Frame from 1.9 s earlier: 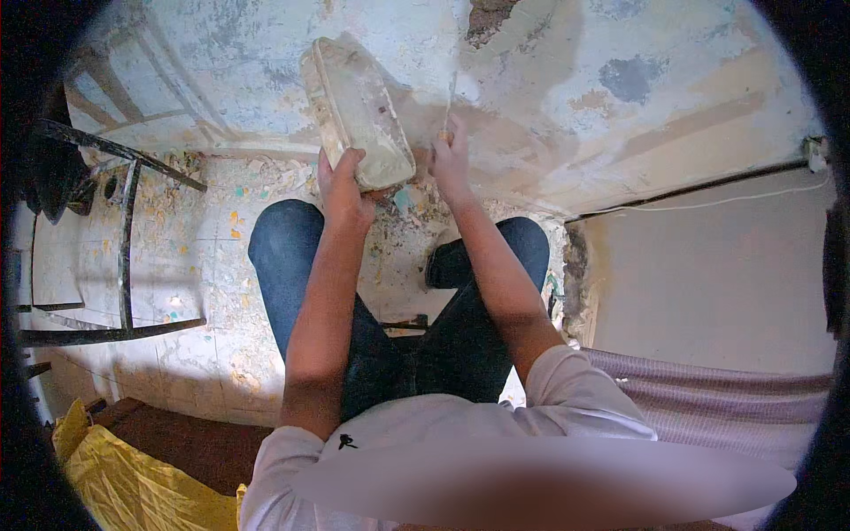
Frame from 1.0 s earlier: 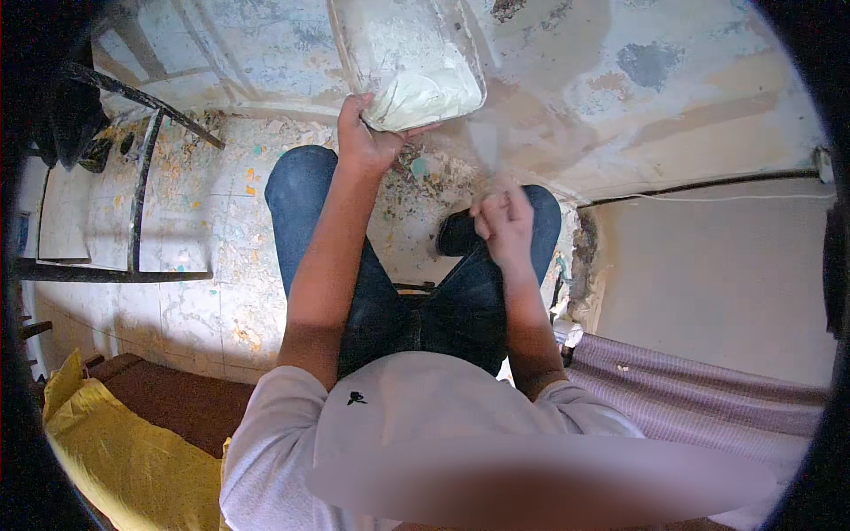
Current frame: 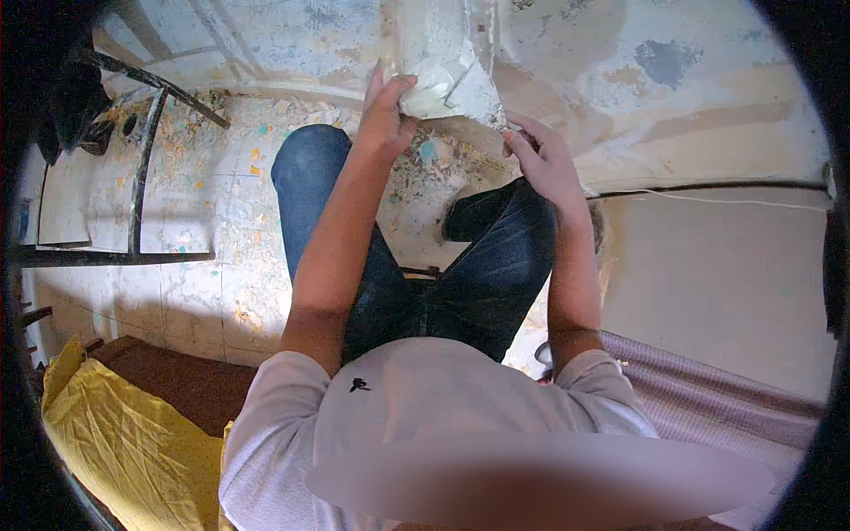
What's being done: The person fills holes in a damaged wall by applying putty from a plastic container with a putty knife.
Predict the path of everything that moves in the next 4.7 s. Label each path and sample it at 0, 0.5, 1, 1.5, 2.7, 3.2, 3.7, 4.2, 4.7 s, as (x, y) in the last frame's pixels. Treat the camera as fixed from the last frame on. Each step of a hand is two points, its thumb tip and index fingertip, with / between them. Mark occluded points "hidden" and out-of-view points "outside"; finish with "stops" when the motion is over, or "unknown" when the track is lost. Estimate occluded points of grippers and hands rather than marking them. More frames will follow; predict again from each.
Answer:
clear plastic putty container: (445, 53) (433, 56) (426, 50) (420, 56) (423, 56) (424, 58) (414, 32) (413, 21) (433, 33)
putty knife with wooden handle: (497, 119) (489, 118) (534, 67) (532, 34) (521, 36) (509, 75) (450, 148) (462, 145) (532, 95)
left hand: (408, 83)/(401, 60) (427, 77)/(410, 61) (404, 82)/(399, 69) (392, 92)/(398, 84) (398, 92)/(404, 85) (399, 93)/(409, 86) (380, 78)/(393, 62) (371, 76)/(395, 50) (392, 81)/(411, 62)
right hand: (510, 137)/(507, 123) (513, 124)/(496, 119) (539, 93)/(538, 74) (538, 58)/(528, 39) (518, 66)/(520, 36) (511, 98)/(511, 74) (465, 170)/(459, 151) (476, 157)/(467, 160) (532, 99)/(524, 92)

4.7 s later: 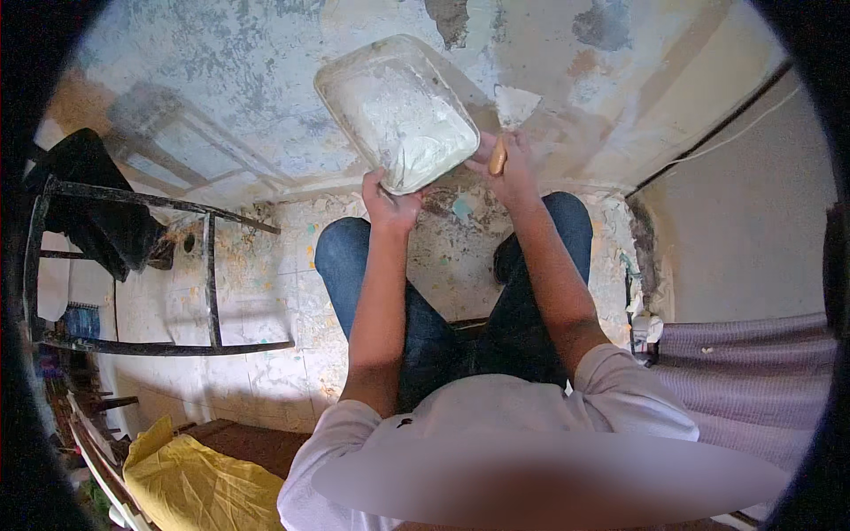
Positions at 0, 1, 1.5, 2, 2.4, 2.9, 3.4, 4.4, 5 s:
clear plastic putty container: (397, 113) (376, 123) (390, 131) (399, 134) (396, 128) (381, 137) (349, 148) (336, 153) (332, 150)
putty knife with wooden handle: (507, 127) (473, 144) (463, 162) (451, 177) (464, 160) (468, 131) (443, 29) outside (396, 42)
left hand: (380, 168)/(395, 143) (391, 176)/(395, 156) (390, 169)/(394, 157) (393, 163)/(400, 156) (393, 158)/(399, 150) (382, 163)/(390, 154) (355, 167)/(365, 159) (348, 170)/(362, 159) (344, 169)/(355, 158)
right hand: (507, 131)/(502, 127) (487, 158)/(484, 138) (479, 175)/(467, 153) (470, 188)/(457, 168) (478, 165)/(469, 154) (473, 150)/(465, 130) (428, 62)/(447, 31) (390, 16)/outside (380, 75)/(396, 46)

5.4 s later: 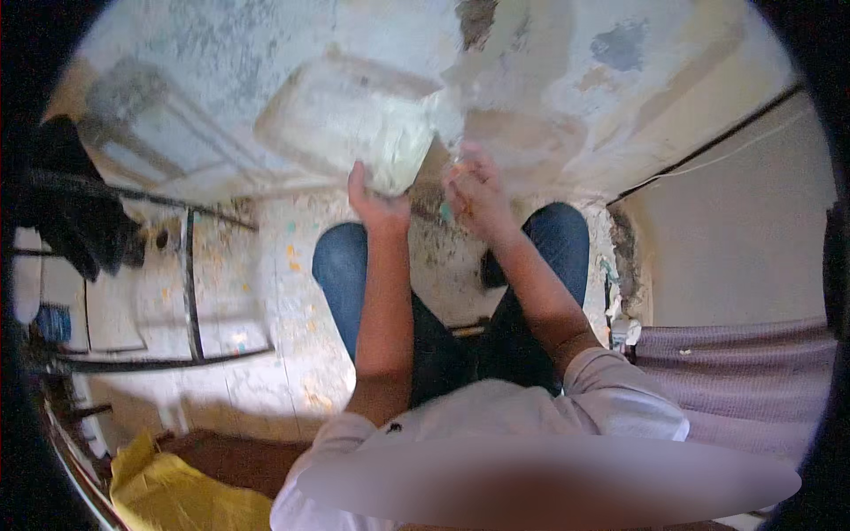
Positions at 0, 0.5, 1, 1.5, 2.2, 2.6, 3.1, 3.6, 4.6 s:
clear plastic putty container: (348, 123) (386, 131) (395, 132) (415, 136) (427, 137) (419, 136) (398, 127) (345, 141) (323, 154)
putty knife with wooden handle: (453, 143) (440, 194) (501, 172) (516, 148) (488, 175) (462, 188) (487, 177) (487, 60) (417, 53)
left hand: (355, 162)/(366, 143) (375, 159)/(388, 142) (375, 160)/(389, 139) (384, 158)/(398, 142) (404, 152)/(412, 140) (421, 155)/(415, 145) (401, 151)/(394, 141) (358, 165)/(353, 160) (333, 174)/(342, 164)
right hand: (451, 173)/(454, 146) (467, 214)/(453, 191) (516, 189)/(503, 181) (534, 165)/(530, 148) (517, 186)/(499, 163) (487, 200)/(468, 177) (508, 182)/(489, 170) (459, 92)/(479, 74) (396, 77)/(422, 52)

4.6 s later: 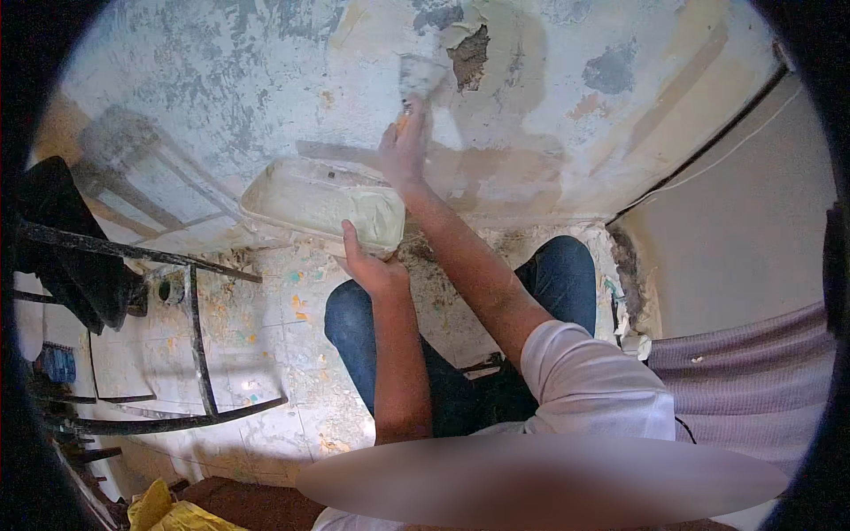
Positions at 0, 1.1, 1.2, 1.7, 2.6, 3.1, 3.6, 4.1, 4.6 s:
clear plastic putty container: (325, 206) (318, 199) (305, 213) (347, 170) (384, 180) (396, 180) (414, 183) stops
putty knife with wooden handle: (413, 96) (422, 77) (402, 114) (481, 170) (483, 238) (522, 224) (505, 173) (504, 186) (473, 228)
left hand: (338, 227)/(345, 215) (337, 218)/(338, 207) (329, 228)/(326, 219) (343, 217)/(356, 192) (354, 209)/(366, 186) (364, 210)/(378, 187) (386, 209)/(392, 185) (393, 205)/(402, 188) (409, 202)/(407, 191)
right hand: (394, 122)/(418, 94) (387, 107)/(418, 80) (383, 138)/(406, 103) (495, 187)/(483, 170) (505, 257)/(492, 235) (536, 231)/(527, 219) (532, 187)/(515, 169) (531, 194)/(517, 179) (497, 233)/(481, 218)

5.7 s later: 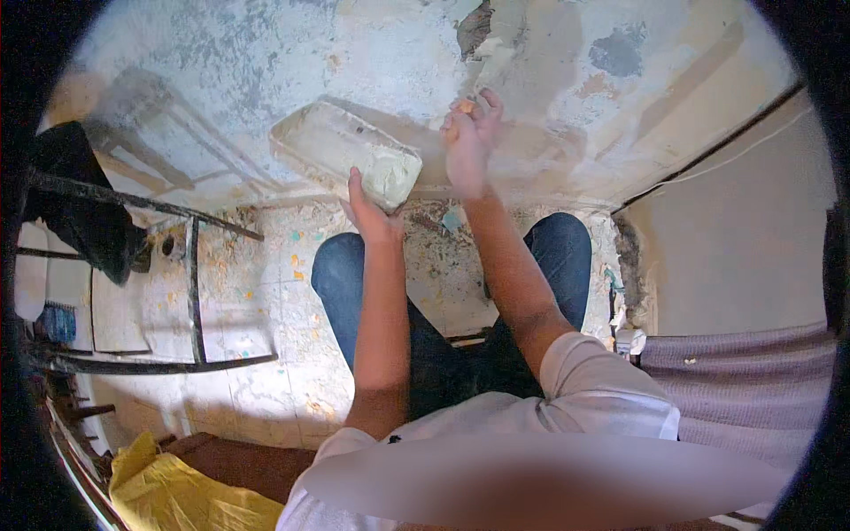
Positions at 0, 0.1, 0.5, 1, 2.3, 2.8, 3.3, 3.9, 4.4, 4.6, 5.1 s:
clear plastic putty container: (348, 154) (341, 151) (318, 161) (311, 167) (268, 196) (360, 123) (394, 138) (357, 130) (303, 149) (310, 149) (312, 148)
putty knife with wooden handle: (475, 86) (469, 69) (440, 48) (405, 47) (399, 93) (484, 158) (454, 204) (471, 174) (446, 87) (449, 82) (433, 52)
left hand: (349, 172)/(358, 162) (343, 173)/(352, 163) (325, 182)/(334, 173) (322, 187)/(330, 176) (297, 196)/(293, 198) (353, 166)/(362, 151) (363, 163)/(378, 147) (340, 172)/(357, 150) (312, 186)/(321, 168) (316, 188)/(325, 171) (322, 185)/(331, 171)
right hand: (456, 111)/(475, 93) (440, 98)/(464, 81) (416, 74)/(439, 58) (378, 71)/(403, 58) (375, 126)/(390, 99) (499, 177)/(492, 151) (479, 228)/(460, 204) (486, 188)/(475, 177) (458, 98)/(453, 98) (455, 92)/(451, 93) (441, 60)/(436, 61)

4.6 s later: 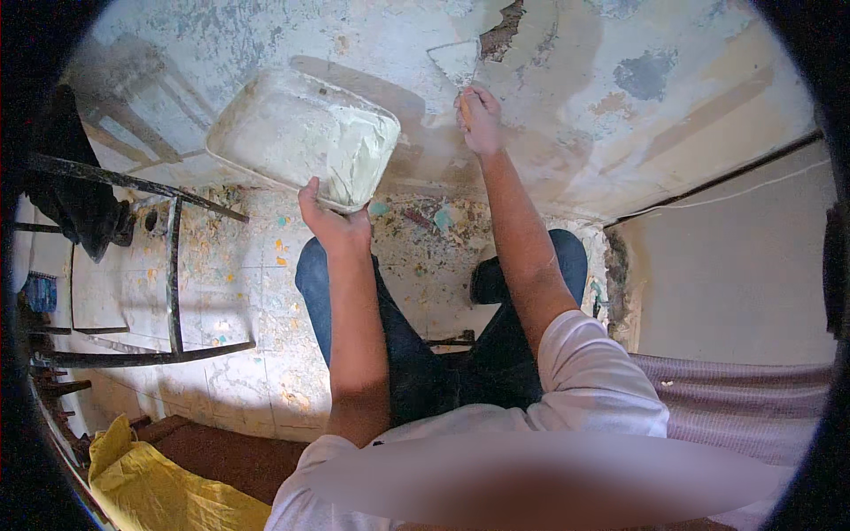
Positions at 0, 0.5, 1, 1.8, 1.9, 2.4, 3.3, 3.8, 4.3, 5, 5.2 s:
clear plastic putty container: (305, 138) (308, 138) (333, 126) (401, 146) (411, 149) (417, 150) (385, 139) (332, 141) (286, 165) (288, 163) (339, 137)
putty knife with wooden handle: (460, 80) (448, 48) (442, 174) (481, 180) (472, 189) (450, 207) (474, 193) (486, 116) (455, 55) (429, 113) (435, 160)
left hand: (309, 182)/(320, 163) (315, 179)/(326, 163) (326, 174)/(342, 145) (379, 174)/(370, 147) (387, 172)/(378, 148) (410, 166)/(400, 155) (388, 162)/(377, 150) (330, 170)/(339, 155) (297, 190)/(304, 175) (307, 189)/(312, 178) (344, 177)/(353, 163)
right hand: (465, 91)/(460, 91) (455, 57)/(450, 57) (470, 197)/(453, 175) (502, 191)/(493, 169) (494, 198)/(481, 176) (468, 217)/(452, 196) (500, 196)/(481, 186) (472, 133)/(489, 113) (424, 70)/(450, 56) (405, 124)/(420, 108) (444, 174)/(439, 162)

